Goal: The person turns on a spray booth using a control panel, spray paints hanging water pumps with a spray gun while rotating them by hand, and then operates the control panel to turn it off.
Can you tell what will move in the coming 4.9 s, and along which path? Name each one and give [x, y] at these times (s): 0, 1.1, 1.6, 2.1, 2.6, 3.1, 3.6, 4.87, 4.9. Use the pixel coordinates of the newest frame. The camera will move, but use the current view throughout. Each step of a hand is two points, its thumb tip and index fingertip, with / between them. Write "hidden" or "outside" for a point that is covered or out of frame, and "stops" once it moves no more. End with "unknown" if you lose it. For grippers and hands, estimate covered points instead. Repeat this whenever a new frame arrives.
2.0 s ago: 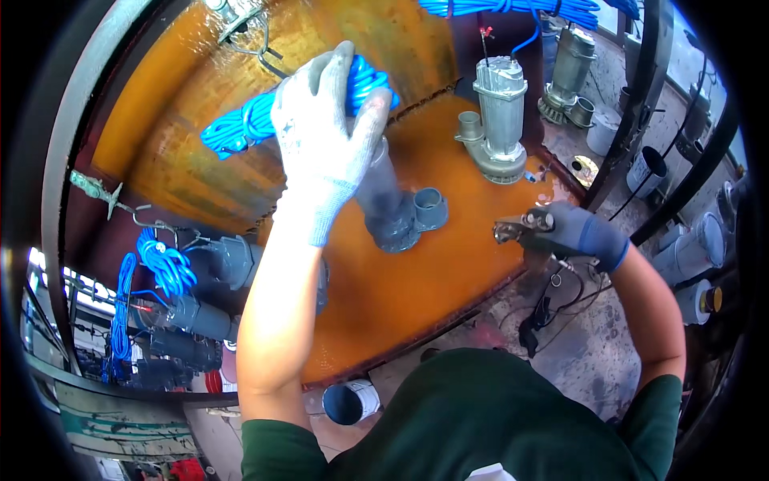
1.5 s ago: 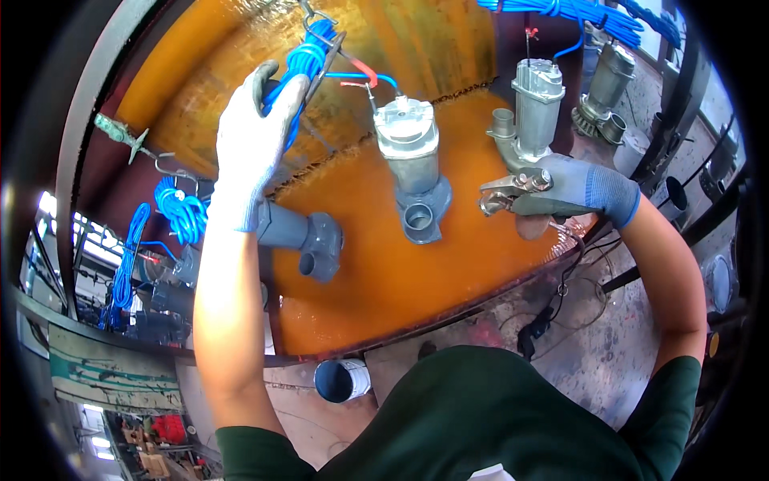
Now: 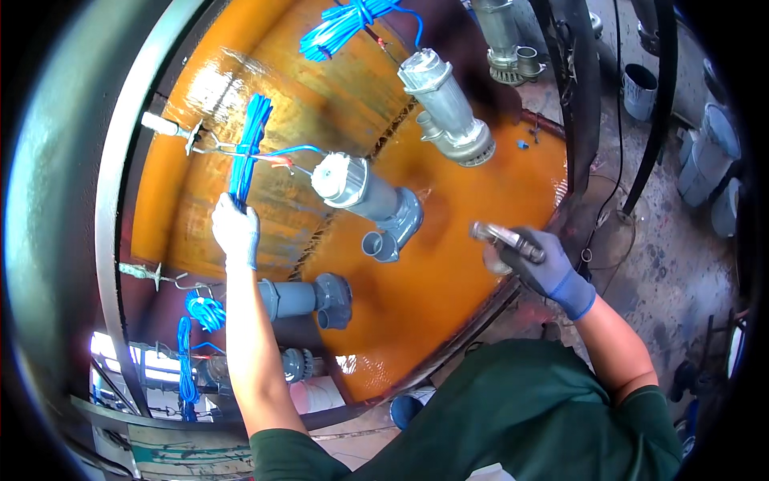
metal spray gun: [507, 243] [507, 252] [505, 248] [484, 245] [490, 261] [496, 271] [495, 262] [492, 252] [488, 260]
gray water pump with coiled blue cord: [370, 200] [372, 202] [371, 197] [368, 202] [374, 217] [363, 218] stops
left hand: [245, 207]/[232, 201] [243, 207]/[230, 204] [243, 208]/[233, 205] [243, 203]/[235, 196] [244, 164]/[220, 144] [268, 129]/[259, 114] [270, 128]/[260, 115] [238, 154]/[250, 145] [236, 156]/[248, 146]
right hand: [500, 265]/[498, 252] [501, 268]/[505, 263] [498, 261]/[502, 263] [482, 256]/[491, 251] [491, 268]/[499, 263] [495, 283]/[501, 276] [492, 283]/[496, 269] [493, 260]/[498, 258] [489, 267]/[495, 265]

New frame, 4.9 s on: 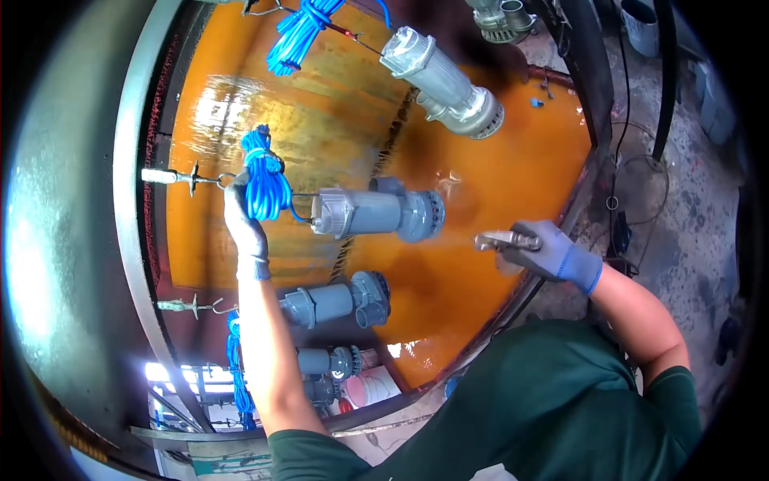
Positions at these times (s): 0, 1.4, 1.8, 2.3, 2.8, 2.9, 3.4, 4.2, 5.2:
metal spray gun: [508, 243] [481, 247] [470, 226] [492, 211] [493, 200] [487, 210] [490, 225] [504, 216] [508, 242]
left hand: [236, 187]/[247, 173] [244, 241]/[247, 223] [243, 245]/[246, 225] [238, 254]/[238, 239] [237, 238]/[234, 231] [240, 239]/[235, 232] [242, 236]/[236, 231] [240, 236]/[237, 230] [229, 232]/[209, 219]
right hand: [510, 251]/[517, 247] [484, 257]/[491, 253] [464, 248]/[469, 240] [485, 228]/[493, 226] [486, 213]/[488, 210] [485, 222]/[489, 217] [487, 240]/[492, 232] [497, 232]/[500, 231] [505, 261]/[508, 255]

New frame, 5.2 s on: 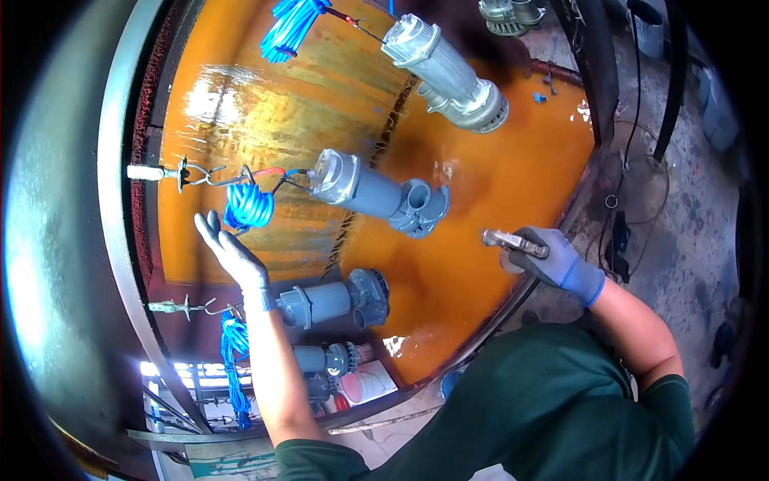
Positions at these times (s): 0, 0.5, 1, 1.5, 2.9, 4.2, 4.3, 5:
metal spray gun: [514, 244] [515, 235] [497, 244] [490, 248] [512, 213] [483, 221] [476, 220] [423, 212]
gray water pump with coiled blue cord: [377, 194] [380, 198] [376, 192] [377, 192] [378, 192] [363, 215] [355, 222] [346, 232]
left hand: [219, 231]/[199, 217] [225, 228]/[221, 209] [237, 225]/[230, 206] [230, 235]/[228, 216] [240, 227]/[236, 227] [243, 209]/[223, 197] [243, 199]/[222, 186] [268, 132]/[271, 118]
right hand: [511, 263]/[514, 257] [511, 253]/[514, 248] [499, 258]/[502, 248] [490, 259]/[493, 249] [511, 233]/[512, 222] [484, 249]/[488, 228] [477, 260]/[480, 238] [434, 252]/[437, 227]

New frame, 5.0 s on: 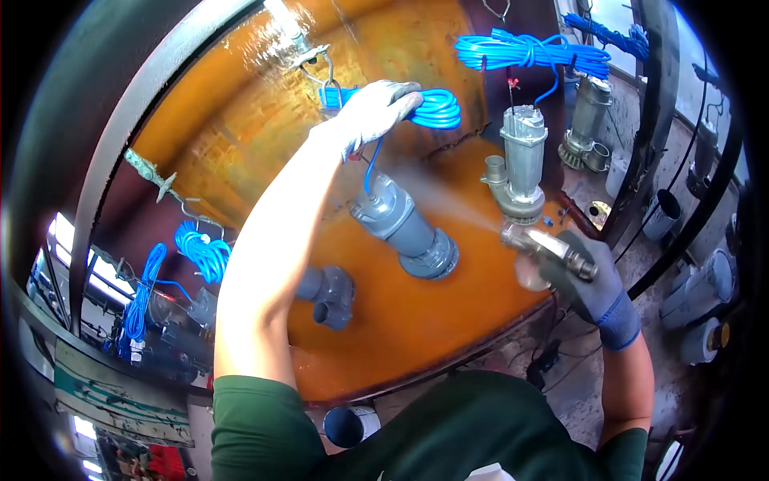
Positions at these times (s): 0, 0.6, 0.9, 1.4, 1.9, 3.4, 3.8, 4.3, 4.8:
metal spray gun: [546, 249] [531, 213] [533, 226] [528, 208] [498, 204] [549, 230] [520, 238] [505, 165] [503, 139]
gray water pump with coiled blue cord: [405, 228] [394, 228] [394, 235] [395, 228] [391, 216] [405, 216] [405, 208] [407, 216] [414, 218]
left hand: [419, 101]/[416, 92] [394, 124]/[408, 112] [366, 132]/[375, 114] [334, 128]/[338, 126] [334, 126]/[330, 136] [339, 129]/[354, 127] [342, 133]/[350, 132] [317, 146]/[329, 138] [305, 138]/[318, 131]
right hand: [540, 279]/[544, 264] [530, 239]/[526, 220] [534, 247]/[527, 230] [526, 227]/[528, 217] [503, 233]/[505, 223] [543, 247]/[545, 234] [518, 265]/[520, 247] [515, 186]/[507, 165] [500, 171]/[503, 148]

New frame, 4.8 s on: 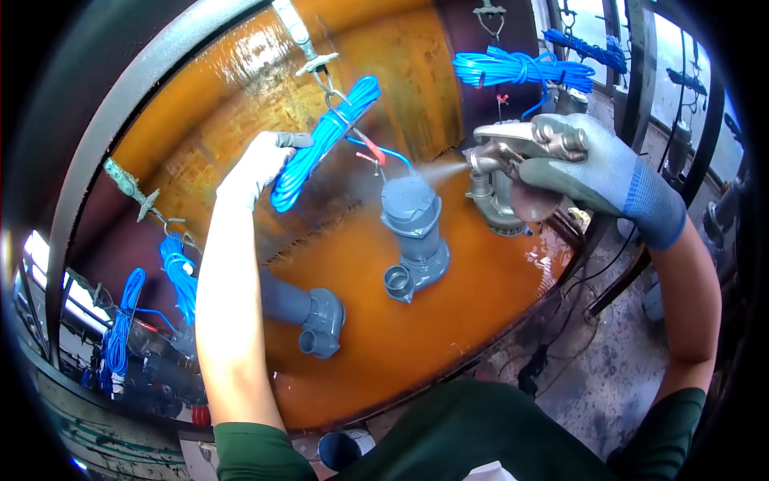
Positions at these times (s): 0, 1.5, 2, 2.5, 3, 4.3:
metal spray gun: [524, 152] [559, 314] [542, 324] [526, 351] [581, 302] [567, 297]
gray water pump with coiled blue cord: [413, 233] [414, 229] [411, 225] [402, 239] [392, 251] [403, 244]
left hand: [298, 152]/[312, 145] [322, 157]/[317, 151] [319, 154]/[311, 146] [298, 139]/[306, 140] [312, 120]/[308, 131] [327, 125]/[319, 137]
right hand: [526, 182]/[520, 160] [564, 324]/[570, 307] [537, 342]/[545, 327] [524, 363]/[528, 353] [580, 319]/[580, 301] [566, 321]/[573, 303]

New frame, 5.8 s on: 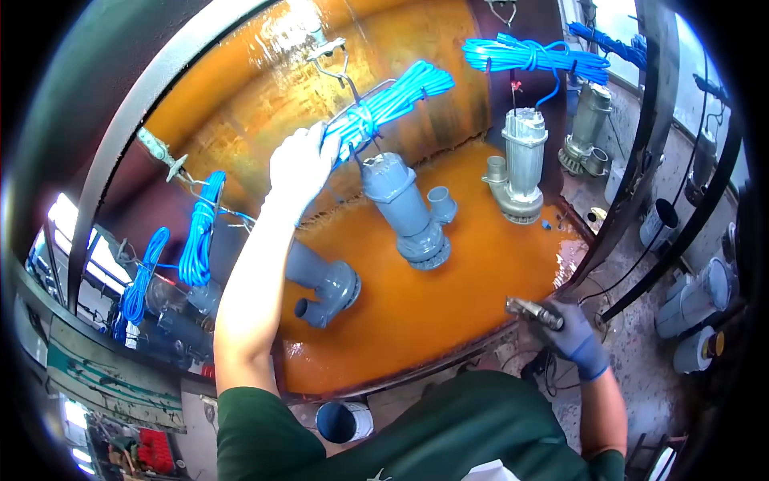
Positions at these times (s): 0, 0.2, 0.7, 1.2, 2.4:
metal spray gun: [535, 314] [549, 258] [538, 227] [521, 338] hidden
gray water pump with coiled blue cord: [406, 210] [403, 210] [409, 210] [423, 208] [402, 218]
left hand: [335, 141]/[322, 128] [338, 141]/[324, 129] [319, 139]/[315, 127] [330, 140]/[324, 127] [413, 320]/[416, 314]
right hand: [536, 327]/[537, 313] [551, 279]/[551, 255] [536, 254]/[542, 241] [520, 351]/[521, 341] [564, 420]/[571, 417]

